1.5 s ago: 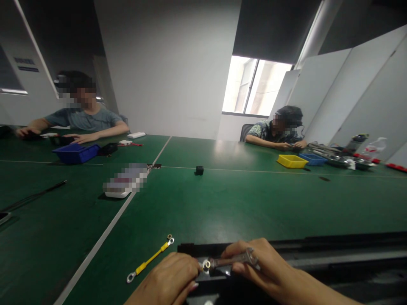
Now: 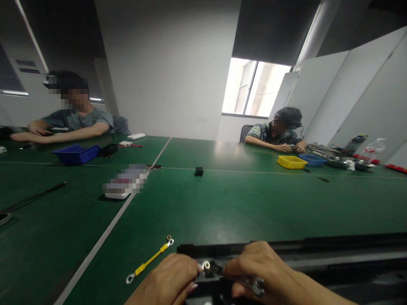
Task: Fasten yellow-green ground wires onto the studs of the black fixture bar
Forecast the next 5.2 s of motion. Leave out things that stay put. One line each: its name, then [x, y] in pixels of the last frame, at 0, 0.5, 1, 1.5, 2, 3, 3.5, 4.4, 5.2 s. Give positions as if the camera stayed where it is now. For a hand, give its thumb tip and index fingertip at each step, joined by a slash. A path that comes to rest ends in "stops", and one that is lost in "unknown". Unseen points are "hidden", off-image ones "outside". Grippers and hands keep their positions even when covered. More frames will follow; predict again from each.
silver open-end wrench: [238, 278] [239, 284] [238, 279] [238, 282] [239, 280] [238, 267] [237, 266] [237, 265] [235, 260]
right hand: [235, 302]/[226, 281] [233, 302]/[226, 283] outside/[225, 284] [235, 302]/[223, 282] [235, 302]/[224, 284] [240, 275]/[226, 272] [239, 271]/[225, 266] [238, 270]/[226, 266] [236, 268]/[224, 267]

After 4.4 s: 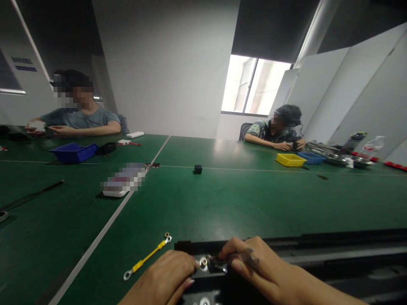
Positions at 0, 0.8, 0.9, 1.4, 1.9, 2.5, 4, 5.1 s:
silver open-end wrench: [233, 258] [232, 254] [232, 256] [231, 256] [232, 265] [234, 272] [234, 272] [234, 260]
right hand: [234, 263]/[223, 260] [232, 261]/[221, 261] [232, 261]/[221, 261] [231, 262]/[220, 260] [228, 276]/[216, 267] [227, 291]/[215, 272] [229, 288]/[212, 272] [234, 271]/[219, 264]

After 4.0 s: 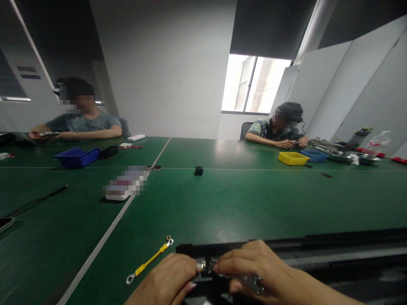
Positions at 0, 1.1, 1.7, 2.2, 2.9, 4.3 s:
silver open-end wrench: [236, 275] [236, 263] [232, 258] [231, 257] [231, 257] [236, 274]
right hand: [231, 291]/[214, 275] [236, 274]/[221, 267] [231, 262]/[219, 258] [230, 262]/[218, 263] [230, 263]/[218, 263] [230, 295]/[216, 276]

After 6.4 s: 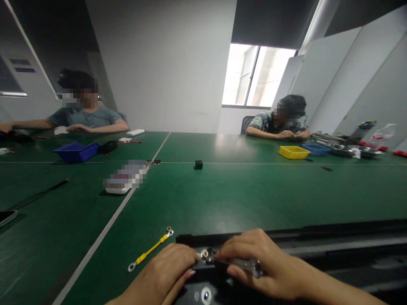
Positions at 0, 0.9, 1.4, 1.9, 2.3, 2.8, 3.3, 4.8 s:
silver open-end wrench: [235, 262] [234, 249] [233, 250] [233, 248] [232, 247] [233, 250] [233, 249] [233, 254]
right hand: [232, 275]/[218, 263] [231, 257]/[220, 255] [230, 253]/[219, 253] [230, 254]/[220, 254] [230, 255]/[221, 255] [229, 256]/[220, 254] [230, 257]/[218, 255] [228, 264]/[214, 254]

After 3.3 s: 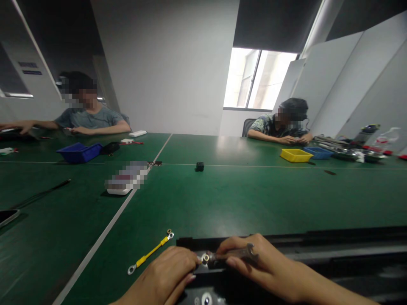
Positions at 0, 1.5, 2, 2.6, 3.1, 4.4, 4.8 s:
silver open-end wrench: [234, 253] [235, 259] [236, 264] [237, 271] [238, 273] [239, 269] [238, 268]
right hand: [231, 262]/[220, 259] [229, 269]/[215, 258] [228, 280]/[215, 262] [226, 289]/[215, 267] [227, 290]/[215, 267] [234, 282]/[221, 273] [233, 277]/[226, 263]

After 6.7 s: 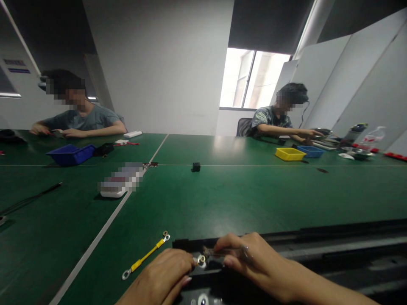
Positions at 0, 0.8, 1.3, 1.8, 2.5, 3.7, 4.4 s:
silver open-end wrench: [228, 252] [228, 257] [230, 268] [232, 273] [232, 271] [231, 252] [229, 250]
right hand: [227, 262]/[217, 256] [225, 266]/[215, 260] [225, 288]/[213, 268] [223, 295]/[210, 271] [226, 291]/[211, 270] [230, 256]/[223, 261] [228, 253]/[222, 256]

